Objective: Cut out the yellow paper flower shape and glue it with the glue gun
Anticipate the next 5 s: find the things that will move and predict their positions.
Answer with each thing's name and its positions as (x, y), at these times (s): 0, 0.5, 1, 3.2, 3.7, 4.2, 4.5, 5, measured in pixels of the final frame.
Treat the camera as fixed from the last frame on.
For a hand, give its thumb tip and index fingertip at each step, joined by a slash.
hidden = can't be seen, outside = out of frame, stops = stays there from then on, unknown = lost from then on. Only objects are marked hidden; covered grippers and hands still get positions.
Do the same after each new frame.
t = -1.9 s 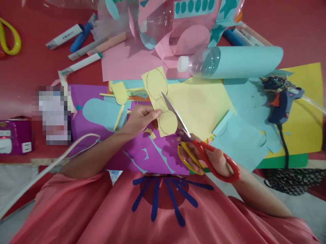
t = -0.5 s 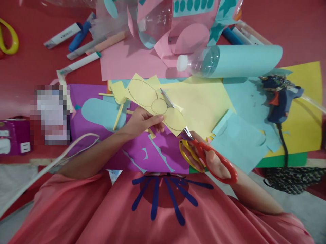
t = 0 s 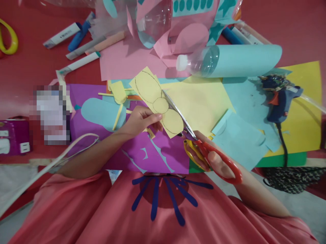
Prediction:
yellow paper flower shape: (160, 105) (162, 104) (162, 104) (160, 116) (161, 117) (170, 112) stops
left hand: (170, 118)/(159, 128) (166, 116)/(158, 126) (157, 111)/(145, 122) (161, 109)/(149, 119) (161, 106)/(152, 116) (172, 123)/(161, 124) (171, 120)/(160, 126) (169, 118)/(158, 123)

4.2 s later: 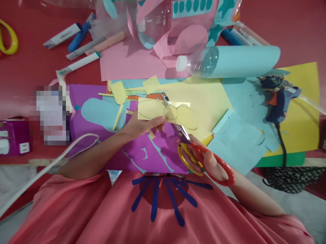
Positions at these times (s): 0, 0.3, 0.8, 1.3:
yellow paper flower shape: (170, 113) (170, 113) (171, 115) (165, 123)
left hand: (172, 123)/(161, 124) (171, 120)/(160, 126) (169, 119)/(158, 124) (163, 115)/(157, 114)
right hand: (210, 153)/(185, 155) (210, 155)/(178, 146) unknown

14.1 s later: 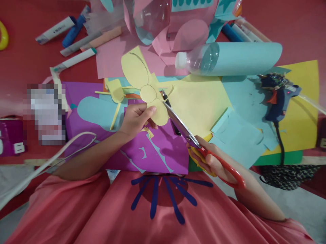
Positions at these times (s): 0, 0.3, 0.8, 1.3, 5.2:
yellow paper flower shape: (148, 94) (151, 98) (152, 98) (153, 95) (158, 110)
left hand: (159, 108)/(154, 119) (165, 112)/(157, 124) (159, 113)/(155, 125) (162, 110)/(154, 122) (165, 118)/(162, 131)

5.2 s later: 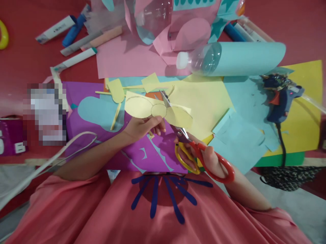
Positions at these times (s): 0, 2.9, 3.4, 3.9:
left hand: (165, 118)/(163, 131) (156, 109)/(145, 121) (159, 115)/(150, 125) (158, 113)/(146, 123)

